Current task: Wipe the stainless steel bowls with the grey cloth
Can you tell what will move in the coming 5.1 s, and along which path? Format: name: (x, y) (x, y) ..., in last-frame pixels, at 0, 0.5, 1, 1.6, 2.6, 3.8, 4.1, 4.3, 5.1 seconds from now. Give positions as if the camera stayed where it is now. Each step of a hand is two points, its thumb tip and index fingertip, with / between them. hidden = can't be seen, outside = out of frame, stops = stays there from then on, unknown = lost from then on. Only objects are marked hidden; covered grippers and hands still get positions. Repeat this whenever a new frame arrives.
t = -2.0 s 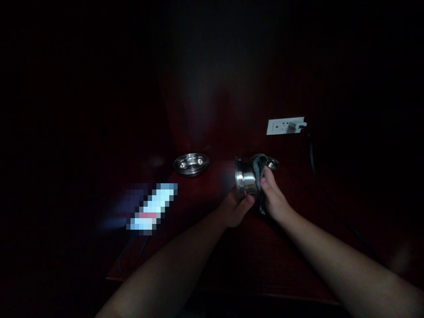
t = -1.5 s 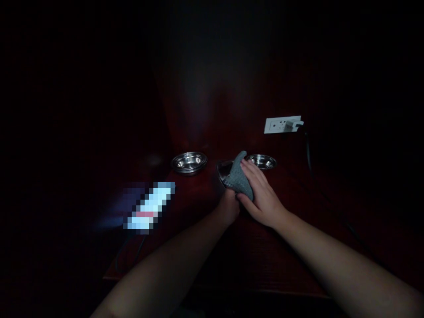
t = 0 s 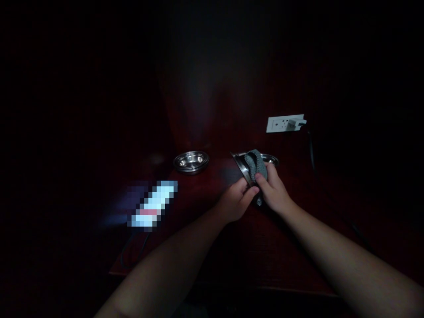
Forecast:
deep stainless steel bowl: (246, 168) (245, 170) (246, 169) (247, 170) (251, 178) (243, 168) (241, 168) (241, 167) (250, 178)
grey cloth: (258, 168) (258, 168) (259, 168) (258, 167) (261, 168) (259, 174) (256, 175) (252, 176) (261, 170)
left hand: (258, 189)/(260, 183) (263, 196)/(262, 186) (261, 196)/(258, 195) (262, 197)/(256, 200) (242, 180)/(250, 189) (236, 175)/(247, 179) (236, 174)/(249, 177) (240, 176)/(251, 179) (240, 180)/(246, 193)
right hand: (255, 174)/(255, 164) (257, 174)/(257, 164) (257, 173)/(257, 164) (255, 174)/(259, 161) (263, 168)/(254, 164) (257, 176)/(248, 167) (257, 179)/(250, 160) (256, 180)/(250, 159) (265, 171)/(259, 156)

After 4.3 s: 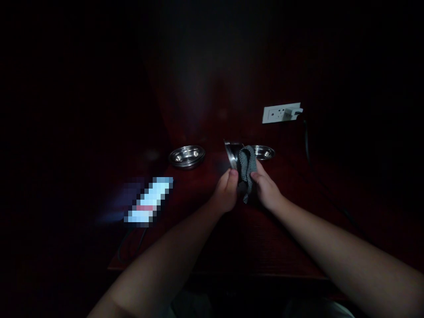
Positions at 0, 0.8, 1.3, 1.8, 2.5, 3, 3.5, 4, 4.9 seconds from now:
deep stainless steel bowl: (235, 159) (245, 169) (241, 169) (237, 166) (248, 161) (242, 160) (236, 159) (233, 156) (244, 158)
grey cloth: (247, 168) (256, 161) (255, 163) (255, 164) (264, 159) (263, 160) (258, 162) (249, 165) (257, 162)
left hand: (234, 168)/(246, 171) (234, 172)/(241, 184) (231, 171)/(238, 183) (227, 168)/(235, 178) (239, 169)/(254, 175) (240, 169)/(254, 174) (245, 173)/(254, 169) (247, 175)/(250, 161) (254, 180)/(257, 184)
right hand: (250, 171)/(245, 151) (259, 162)/(253, 147) (256, 160)/(248, 152) (254, 161)/(249, 155) (262, 158)/(256, 152) (265, 158)/(257, 153) (264, 158)/(252, 158) (256, 163)/(248, 151) (260, 162)/(258, 144)

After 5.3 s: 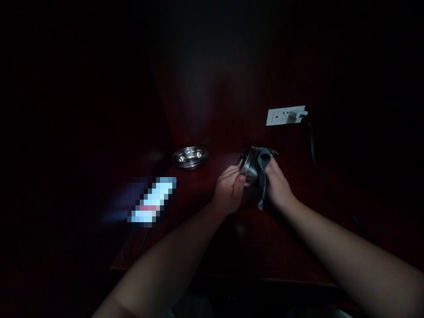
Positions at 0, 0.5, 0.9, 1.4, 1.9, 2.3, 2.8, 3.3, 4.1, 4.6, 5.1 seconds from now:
grey cloth: (263, 170) (267, 171) (270, 169) (268, 169) (264, 167) (264, 167) (266, 171) (267, 172) (275, 162) (280, 161) (272, 165)
left hand: (243, 176)/(250, 186) (240, 176)/(248, 187) (243, 176)/(244, 191) (244, 176)/(244, 192) (240, 175)/(244, 189) (238, 173)/(245, 187) (239, 176)/(250, 187) (246, 180)/(254, 189) (251, 181)/(264, 183) (250, 175)/(267, 181) (251, 175)/(267, 177)
right hand: (264, 162)/(258, 152) (266, 160)/(255, 163) (269, 156)/(258, 161) (269, 156)/(255, 163) (267, 160)/(260, 155) (268, 162)/(261, 153) (266, 160)/(259, 154) (273, 158)/(257, 156) (268, 168)/(266, 154) (274, 163)/(270, 155) (267, 161)/(261, 162)

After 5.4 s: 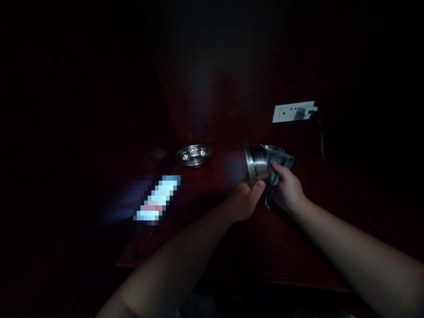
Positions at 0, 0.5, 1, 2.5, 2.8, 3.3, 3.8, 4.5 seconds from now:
deep stainless steel bowl: (257, 163) (246, 162) (248, 167) (261, 174) (259, 175) (242, 173) (244, 173) (249, 175)
grey cloth: (278, 165) (264, 168) (258, 167) (273, 184) (271, 186) (261, 174) (266, 170) (268, 169)
left hand: (265, 181)/(278, 175) (252, 170)/(262, 168) (255, 178)/(265, 172) (274, 206)/(274, 169) (256, 193)/(264, 169) (225, 165)/(253, 163) (227, 164)/(256, 163) (234, 168)/(258, 167)
right hand: (272, 161)/(264, 165) (260, 177)/(254, 157) (272, 194)/(249, 157) (276, 155)/(256, 163) (270, 159)/(256, 160) (259, 167)/(255, 155) (264, 164)/(261, 151) (268, 162)/(261, 156)

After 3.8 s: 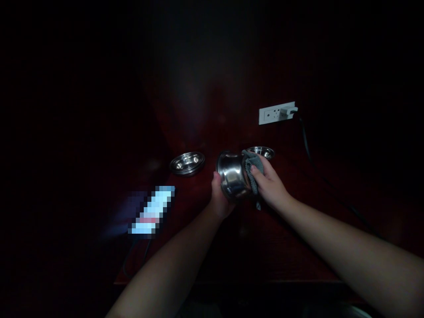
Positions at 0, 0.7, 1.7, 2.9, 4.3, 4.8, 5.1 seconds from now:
deep stainless steel bowl: (233, 176) (238, 177) (243, 172) (241, 176) (244, 170) (243, 168) (240, 167)
grey cloth: (254, 170) (256, 170) (253, 171) (260, 191) (256, 175) (259, 173) (258, 169)
left hand: (216, 169)/(243, 165) (222, 172)/(246, 169) (257, 193)/(255, 177) (262, 203)/(246, 164) (241, 178)/(250, 189) (253, 181)/(254, 191) (267, 193)/(272, 181)
right hand: (251, 165)/(248, 153) (254, 163)/(248, 158) (255, 169)/(247, 153) (253, 161)/(239, 173) (256, 164)/(252, 153) (253, 168)/(253, 153) unknown

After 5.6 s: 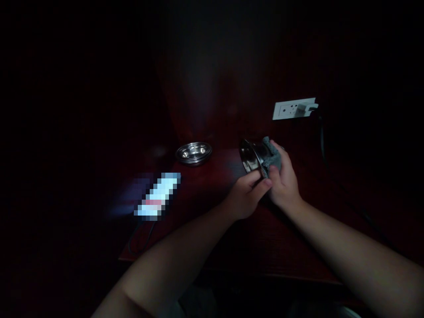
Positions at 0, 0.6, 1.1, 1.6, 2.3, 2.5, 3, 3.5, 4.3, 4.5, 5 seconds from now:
deep stainless steel bowl: (253, 158) (251, 163) (254, 166) (257, 169) (253, 168) (253, 169) (249, 171) stops
grey cloth: (270, 158) (269, 164) (271, 164) (266, 165) (267, 164) (266, 166) stops
left hand: (273, 181)/(278, 181) (233, 155)/(254, 152) (235, 157)/(249, 167) (248, 165)/(256, 180) (235, 161)/(250, 164) (235, 161)/(250, 169) (231, 160)/(240, 177) (231, 160)/(239, 177) (232, 161)/(242, 177) stops
right hand: (269, 166)/(270, 141) (255, 178)/(268, 145) (266, 171)/(269, 142) (256, 174)/(260, 145) (261, 166)/(263, 145) (261, 166)/(261, 146) (257, 167)/(257, 149) (258, 167)/(258, 150) (260, 165)/(258, 150) stops

